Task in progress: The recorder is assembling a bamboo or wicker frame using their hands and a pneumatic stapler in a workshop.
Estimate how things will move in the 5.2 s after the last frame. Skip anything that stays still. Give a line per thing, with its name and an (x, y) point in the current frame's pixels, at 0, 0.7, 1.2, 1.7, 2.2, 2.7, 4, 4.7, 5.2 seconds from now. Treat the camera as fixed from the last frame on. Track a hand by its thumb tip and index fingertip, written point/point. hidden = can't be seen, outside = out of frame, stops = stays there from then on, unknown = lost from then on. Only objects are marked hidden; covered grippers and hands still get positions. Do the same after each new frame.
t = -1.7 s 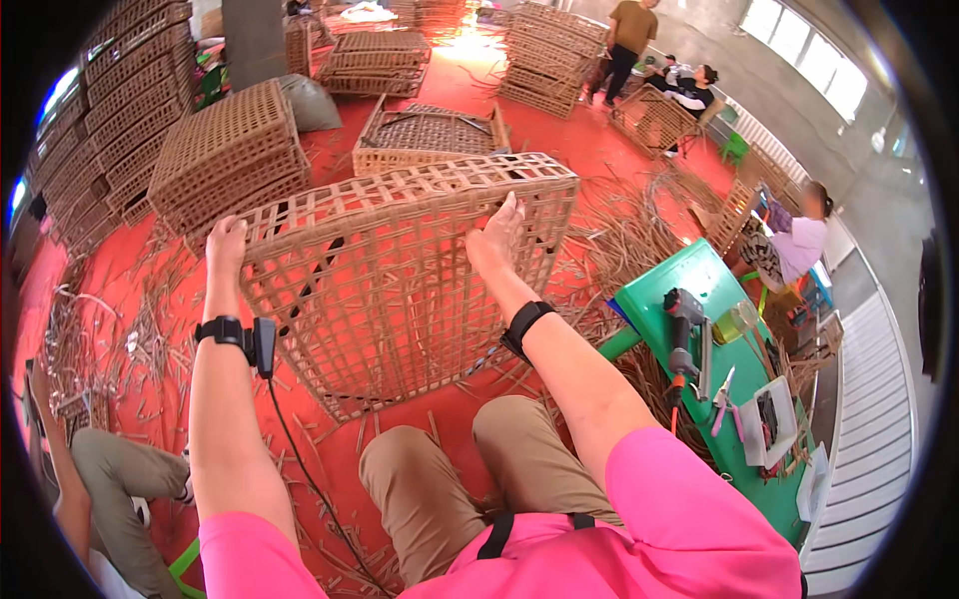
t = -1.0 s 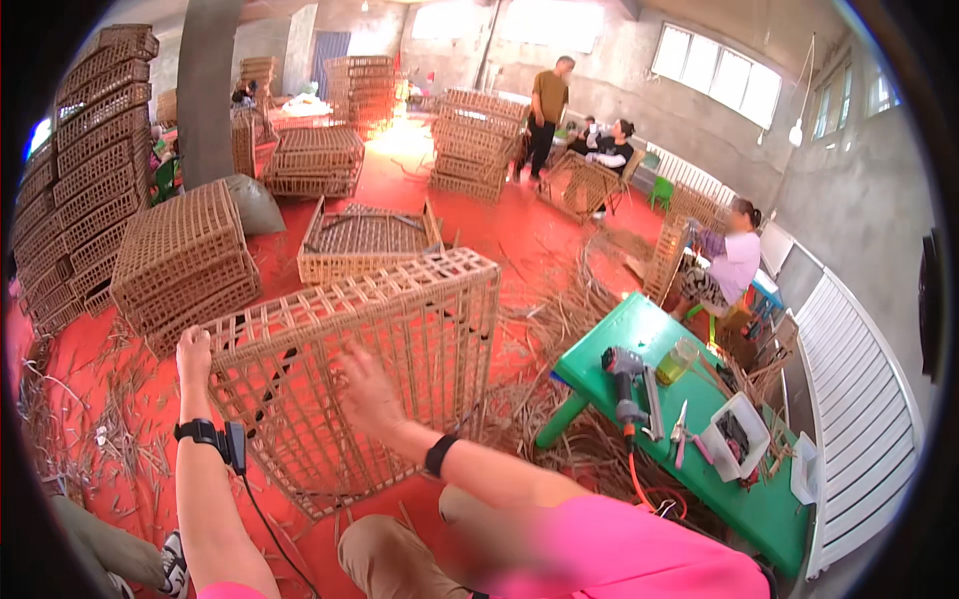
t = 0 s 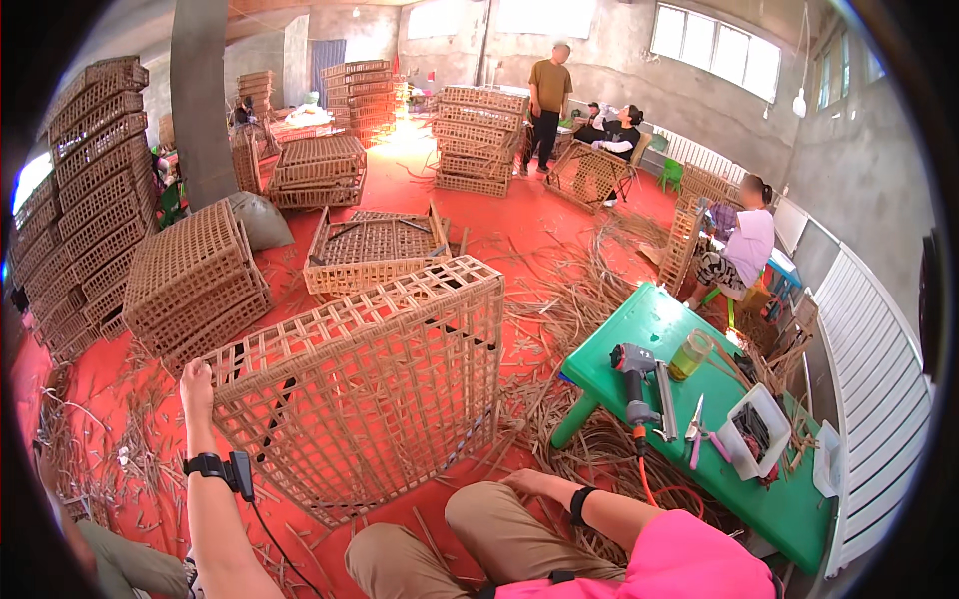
woven wicker basket frame: (360, 386) (373, 397) (388, 417) (413, 446) (416, 455) (416, 456) (394, 434) (391, 424) (393, 417)
left hand: (207, 362)/(201, 356) (212, 400)/(203, 387) (219, 446)/(206, 426) (231, 497)/(213, 472) (236, 511)/(217, 486) (237, 512)/(217, 489) (217, 443)/(205, 423) stops
right hand: (500, 495)/(494, 488) (468, 490)/(478, 468) (491, 449)/(494, 431) (502, 449)/(506, 427) (497, 461)/(498, 439) (494, 465)/(491, 447) (496, 427)/(501, 401) (451, 405)/(445, 385) (431, 427)/(429, 399)

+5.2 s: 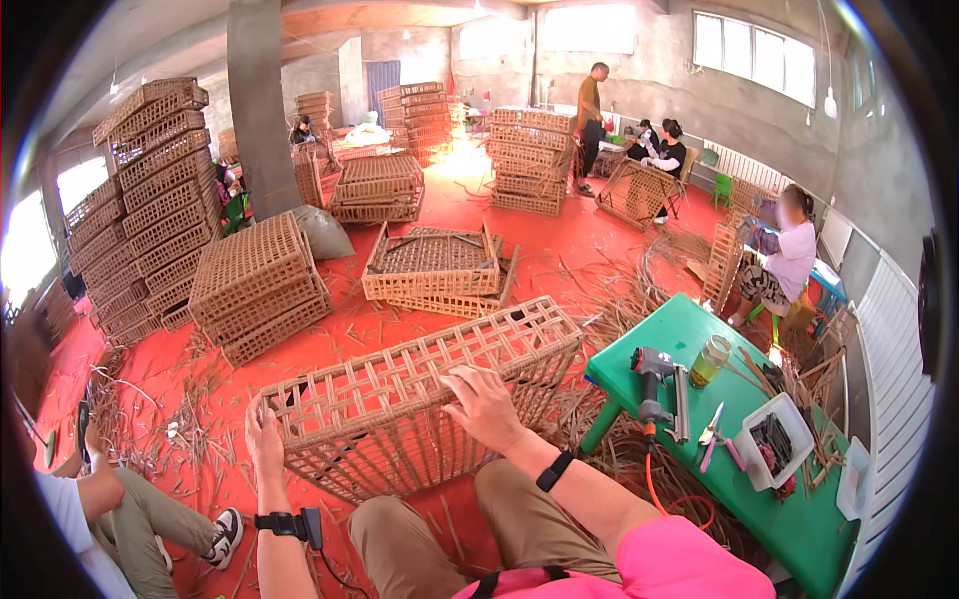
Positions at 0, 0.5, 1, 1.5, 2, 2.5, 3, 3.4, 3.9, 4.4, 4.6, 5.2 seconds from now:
woven wicker basket frame: (420, 397) (423, 401) (427, 406) (427, 405) (426, 402) (427, 402) (423, 402) (419, 409) (422, 414) (415, 415) (425, 416) (430, 419)
left hand: (269, 409)/(263, 395) (267, 421)/(259, 404) (268, 432)/(258, 415) (265, 430)/(255, 413) (264, 425)/(255, 410) (264, 425)/(256, 409) (265, 426)/(256, 410) (263, 429)/(254, 416) (268, 417)/(258, 404) (267, 421)/(252, 406) (311, 416)/(293, 393) (454, 438)/(449, 418)
right hand: (450, 406)/(449, 380) (448, 421)/(443, 399) (439, 439)/(434, 409) (440, 431)/(431, 413) (440, 424)/(433, 404) (442, 424)/(443, 396) (446, 424)/(448, 395) (473, 419)/(477, 387) (508, 398)/(520, 364) (532, 382)/(540, 359) (532, 386)/(540, 360) (538, 396)/(547, 371)

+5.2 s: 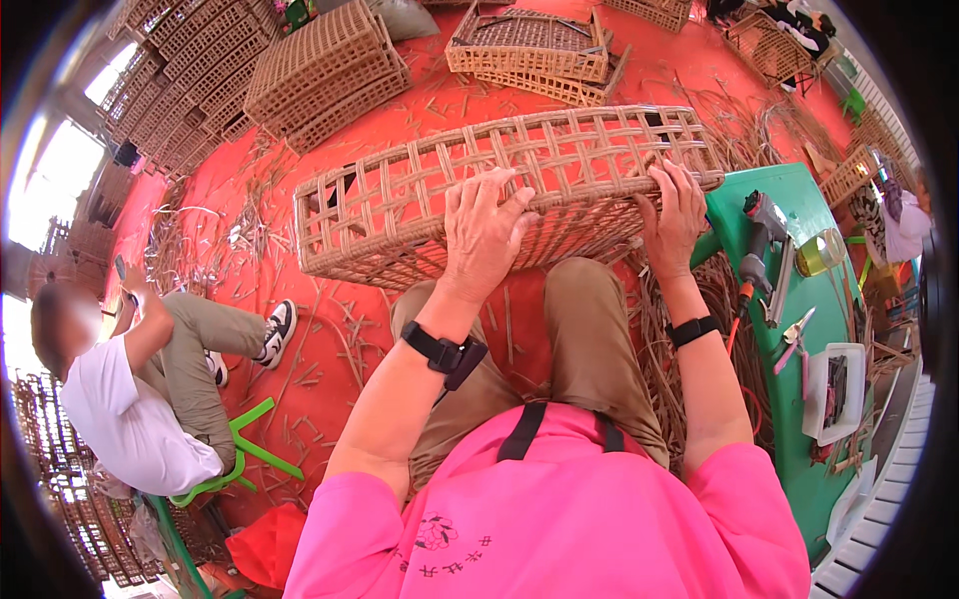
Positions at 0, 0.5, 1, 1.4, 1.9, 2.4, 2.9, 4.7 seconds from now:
woven wicker basket frame: (503, 192) (509, 193) (501, 205) (499, 194) (493, 177) (486, 173) (488, 172) (549, 222)
left hand: (530, 220)/(528, 192) (443, 189)/(428, 164) (305, 213)/(296, 220) (303, 196)/(308, 213) (304, 170)/(305, 188) (305, 164)/(303, 180) (302, 174)/(303, 185) (577, 222)/(569, 230)
right hand: (640, 195)/(656, 168) (641, 203)/(658, 175) (653, 209)/(675, 176) (648, 192)/(671, 160) (633, 158)/(654, 128) (628, 148)/(651, 119) (630, 156)/(653, 126) (744, 246)/(773, 239)

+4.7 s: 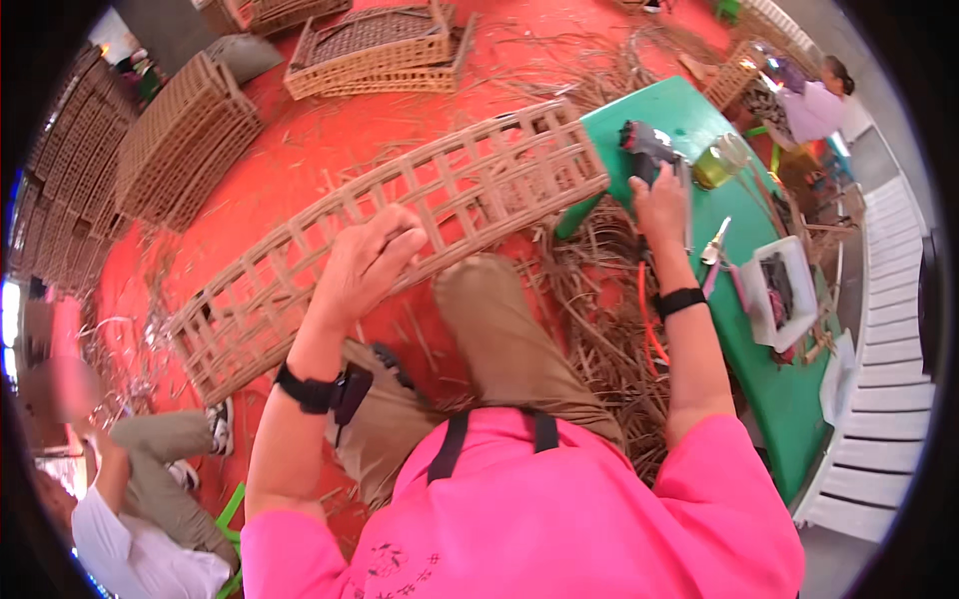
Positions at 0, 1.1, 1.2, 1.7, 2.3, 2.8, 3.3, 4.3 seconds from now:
woven wicker basket frame: (390, 243) (357, 254) (360, 258) (341, 257) (324, 262) (322, 265) (336, 262) (382, 239)
grey pneumatic stapler: (655, 162) (625, 230) (605, 254) (544, 267) (536, 254) (507, 238) (517, 252) (654, 140)
left hand: (418, 232)/(415, 242) (419, 242)/(383, 185) (418, 242)/(383, 184) (414, 238)/(388, 182) (412, 239)/(385, 180) (402, 220)/(376, 178) (384, 225)/(368, 185) (416, 282)/(395, 256)
right hand: (634, 178)/(665, 161) (622, 305)/(623, 254) (602, 337)/(605, 293) (562, 340)/(558, 304) (559, 326)/(564, 295) (542, 311)/(540, 272) (552, 323)/(538, 283) (630, 158)/(660, 135)

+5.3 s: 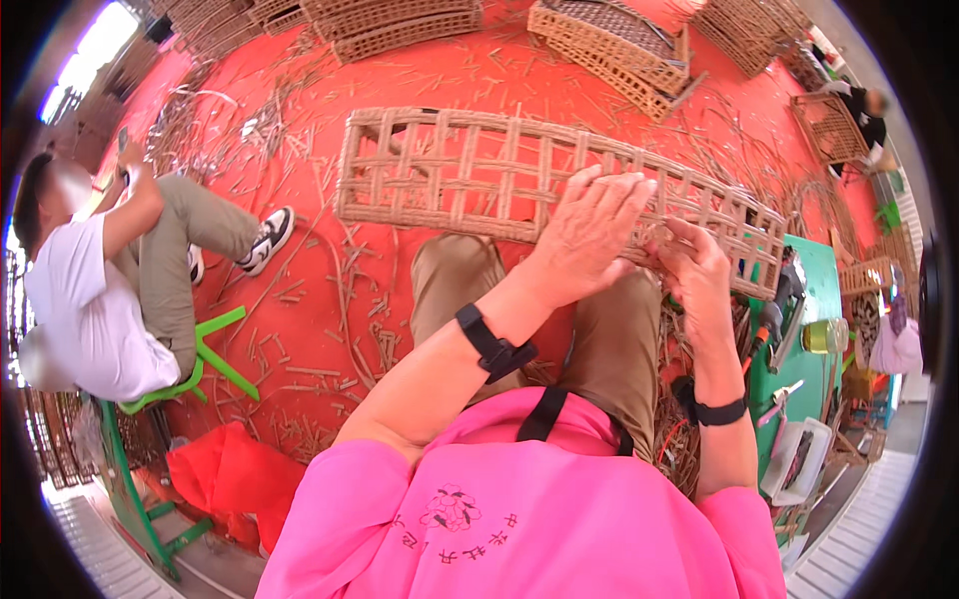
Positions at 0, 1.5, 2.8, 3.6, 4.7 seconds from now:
woven wicker basket frame: (554, 187) (604, 164) (455, 103) (394, 174) (596, 184)
left hand: (629, 260)/(653, 184) (543, 141)/(531, 86) (225, 175)/(234, 174) (165, 259)/(199, 257) (376, 117)/(401, 139)
right hand: (660, 246)/(664, 223) (770, 243)/(756, 232) (702, 113)/(681, 107) (598, 120)/(585, 113) (692, 190)/(693, 159)

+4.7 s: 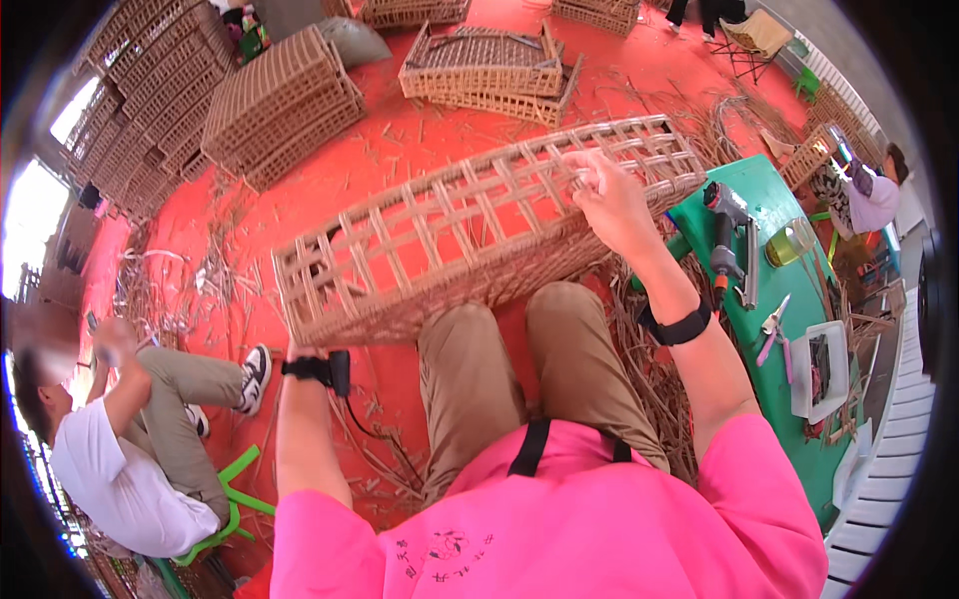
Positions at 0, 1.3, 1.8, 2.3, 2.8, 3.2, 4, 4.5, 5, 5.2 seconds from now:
woven wicker basket frame: (487, 232) (498, 239) (502, 239) (515, 238) (519, 234) (502, 236) (462, 245) (459, 245) (469, 250) (482, 250)
grey pneumatic stapler: (730, 228) (730, 228) (730, 228) (726, 216) (729, 217) (756, 206) (659, 240) (646, 243) (636, 235) (658, 260)
left hand: (287, 255)/(316, 263) (541, 273)/(534, 241) (541, 276)/(542, 249) (548, 273)/(543, 251) (548, 273)/(542, 263) (549, 277)/(549, 269) (554, 281)/(560, 269) (554, 281)/(560, 270) (556, 276)/(555, 263) (552, 276)/(551, 255)
right hand: (580, 190)/(569, 160) (560, 264)/(565, 242) (557, 264)/(562, 248) (721, 212)/(738, 199) (706, 230)/(732, 224) (744, 230)/(757, 214) (677, 304)/(676, 278) (659, 299)/(663, 280) (646, 290)/(658, 278) (667, 308)/(672, 291)

